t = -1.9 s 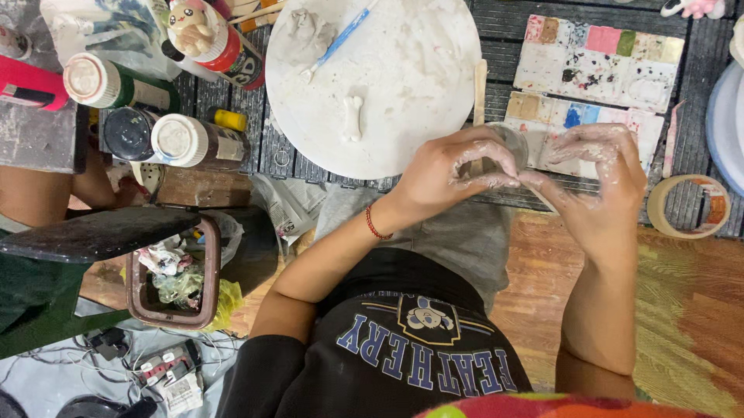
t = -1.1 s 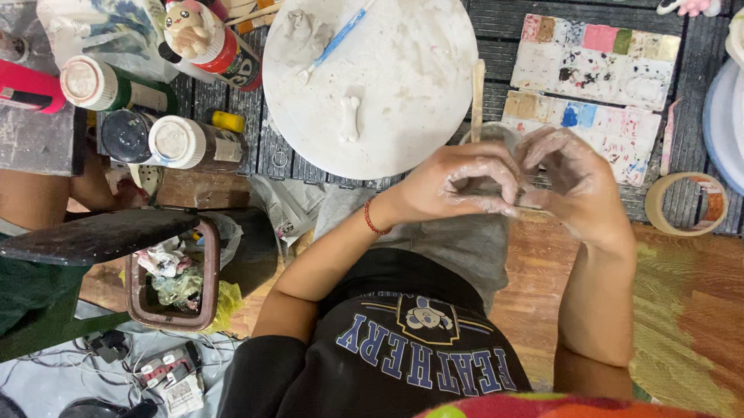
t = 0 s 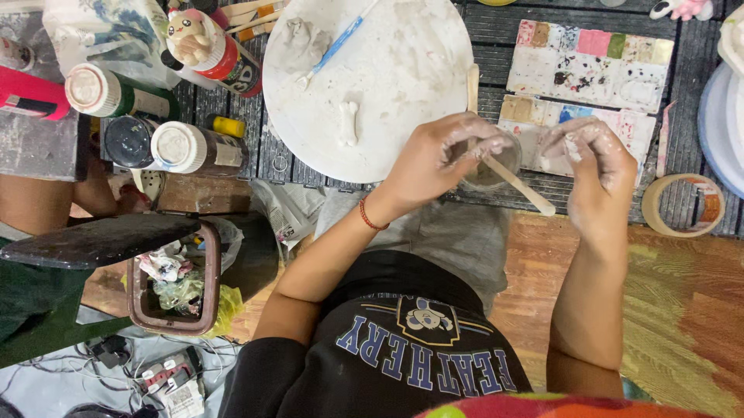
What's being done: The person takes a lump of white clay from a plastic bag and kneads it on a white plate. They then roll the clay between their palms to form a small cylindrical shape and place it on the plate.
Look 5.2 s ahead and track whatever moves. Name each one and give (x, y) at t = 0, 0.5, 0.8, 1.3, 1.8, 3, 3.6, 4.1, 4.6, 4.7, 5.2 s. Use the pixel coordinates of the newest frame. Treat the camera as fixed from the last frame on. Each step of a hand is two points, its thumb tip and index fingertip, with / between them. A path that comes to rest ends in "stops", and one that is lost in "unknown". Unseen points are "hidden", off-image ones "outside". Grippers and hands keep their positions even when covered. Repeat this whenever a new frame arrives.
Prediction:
left hand: (494, 156)/(502, 143) (492, 165)/(496, 149) (482, 153)/(500, 133) (475, 139)/(490, 120) stops
right hand: (569, 138)/(560, 154) (533, 154)/(540, 153) (513, 158)/(514, 141) (503, 155)/(504, 130) (509, 155)/(510, 144) (518, 157)/(511, 146) (512, 154)/(513, 144) (522, 157)/(513, 142) (519, 158)/(516, 151) (523, 152)/(513, 149) (540, 146)/(502, 135)

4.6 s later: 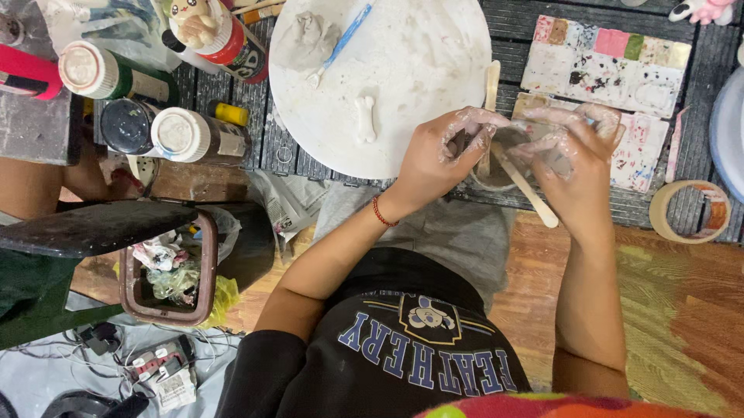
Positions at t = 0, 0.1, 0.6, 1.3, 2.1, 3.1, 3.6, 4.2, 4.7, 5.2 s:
left hand: (485, 136)/(501, 118) (486, 136)/(502, 118) (486, 136)/(502, 118) (487, 137)/(503, 119) (489, 141)/(505, 123) (490, 139)/(505, 125) (488, 140)/(504, 123) (489, 142)/(505, 123) (486, 136)/(502, 119) (435, 101)/(453, 75)
right hand: (528, 154)/(525, 148) (533, 149)/(523, 145) (552, 143)/(513, 131) (521, 152)/(510, 138) (523, 153)/(518, 156) (530, 149)/(523, 150) (505, 155)/(519, 150) (517, 155)/(533, 159) (515, 157)/(520, 156) (516, 163)/(513, 153)

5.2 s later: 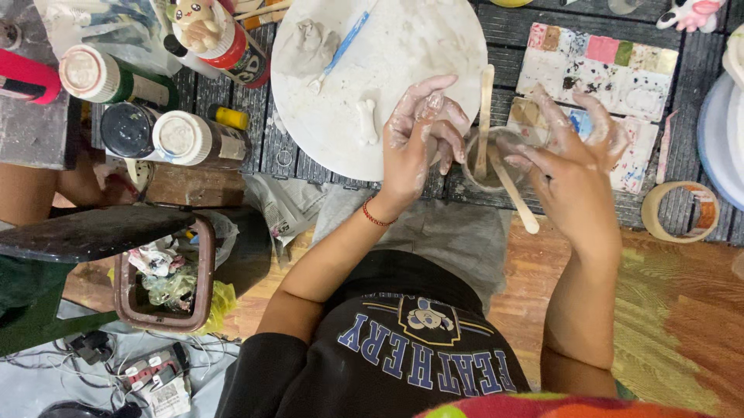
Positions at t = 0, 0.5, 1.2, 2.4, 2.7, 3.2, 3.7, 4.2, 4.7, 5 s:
small white clay ball: hidden (447, 173) hidden hidden hidden hidden (399, 208) (401, 218) (429, 217) (400, 208)
left hand: (433, 104)/(450, 80) (449, 125)/(475, 88) (359, 180)/(381, 82) (396, 187)/(428, 91) (373, 208)/(401, 104) (425, 235)/(431, 130) (355, 157)/(399, 69) (352, 162)/(418, 90) (435, 244)/(449, 201) (383, 163)/(438, 142)
right hand: (512, 166)/(508, 156) (527, 168)/(562, 101) (393, 229)/(414, 170) (398, 242)/(406, 189) (398, 263)/(405, 207) (413, 260)/(435, 184) (469, 225)/(472, 118) (400, 217)/(415, 198) (418, 229)/(429, 199) (392, 241)/(400, 168)

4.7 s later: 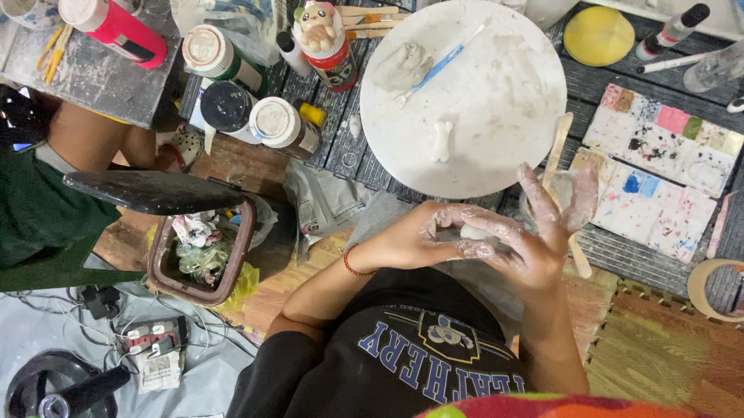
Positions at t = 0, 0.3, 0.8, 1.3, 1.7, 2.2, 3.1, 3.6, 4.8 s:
small white clay ball: (475, 232) (449, 219) (450, 224) (452, 232) (449, 230) (461, 242) (467, 228) (441, 238) (443, 237)
left hand: (480, 257)/(498, 221) (447, 174)/(494, 167) (417, 212)/(465, 127) (416, 250)/(422, 126) (411, 232)/(443, 116) (418, 222)/(480, 127) (427, 240)/(492, 157) (394, 248)/(426, 126) (415, 209)/(469, 124)
right hand: (462, 243)/(478, 216) (444, 245)/(469, 179) (433, 232)/(493, 155) (445, 221)/(525, 150) (452, 240)/(541, 174) (525, 160)/(518, 159) (539, 141)/(520, 118) (555, 217)/(543, 214) (449, 294)/(481, 223)

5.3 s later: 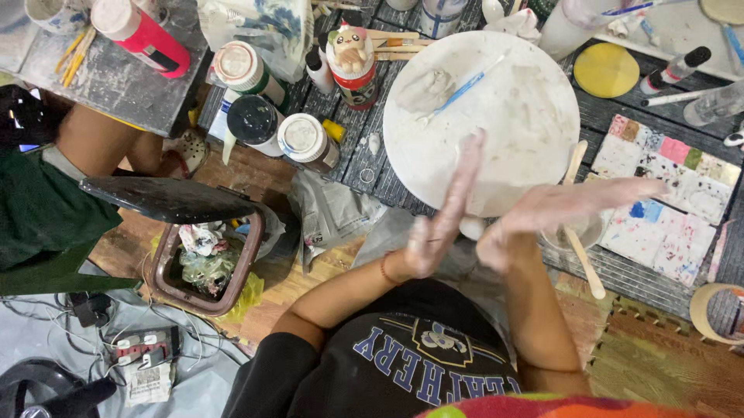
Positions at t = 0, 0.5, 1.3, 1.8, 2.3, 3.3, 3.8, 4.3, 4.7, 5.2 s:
small white clay ball: (472, 228) (462, 222) (508, 260) (480, 249) (471, 241) (453, 224) (469, 237) (488, 249) (485, 255) (485, 261)
left hand: (420, 218)/(482, 149) (445, 189)/(488, 173) (486, 265)/(507, 243) (479, 199)/(524, 169) (506, 228)/(528, 160) (423, 178)/(481, 144) (432, 181)/(498, 146) (490, 277)/(510, 241) (492, 280)/(503, 249) (480, 282)/(503, 253)
right hand: (481, 240)/(509, 173) (509, 210)/(515, 149) (489, 291)/(503, 234) (453, 263)/(485, 228) (433, 262)/(469, 203) (531, 229)/(546, 144) (456, 252)/(476, 225) (478, 262)/(491, 234) (474, 264)/(485, 246) (471, 276)/(483, 247)

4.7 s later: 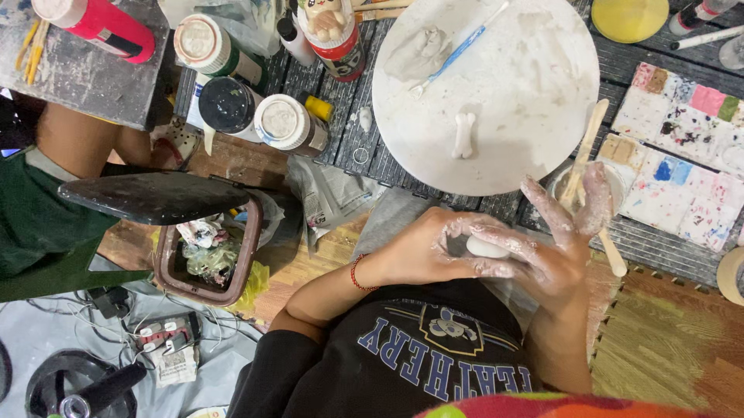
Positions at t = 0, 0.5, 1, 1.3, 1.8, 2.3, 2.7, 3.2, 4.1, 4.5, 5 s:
small white clay ball: (488, 245) (489, 251) (484, 274) (487, 272) (469, 244) (460, 246) (452, 249) (469, 220) (481, 234) (478, 230) hidden
left hand: (495, 274)/(508, 239) (484, 275)/(509, 241) (461, 283)/(511, 270) (463, 278)/(512, 263) (446, 164)/(531, 156) (433, 204)/(496, 138) (441, 203)/(507, 142) (434, 159)/(506, 115) (460, 149)/(542, 142) (482, 193)/(526, 159) (461, 210)/(522, 134)
right hand: (478, 254)/(488, 234) (474, 268)/(486, 237) (458, 288)/(475, 255) (457, 291)/(477, 258) (453, 270)/(485, 208) (426, 290)/(461, 200) (469, 285)/(540, 208) (508, 238)/(544, 136) (469, 253)/(490, 213) (465, 255)/(489, 193) (469, 236)/(511, 155)

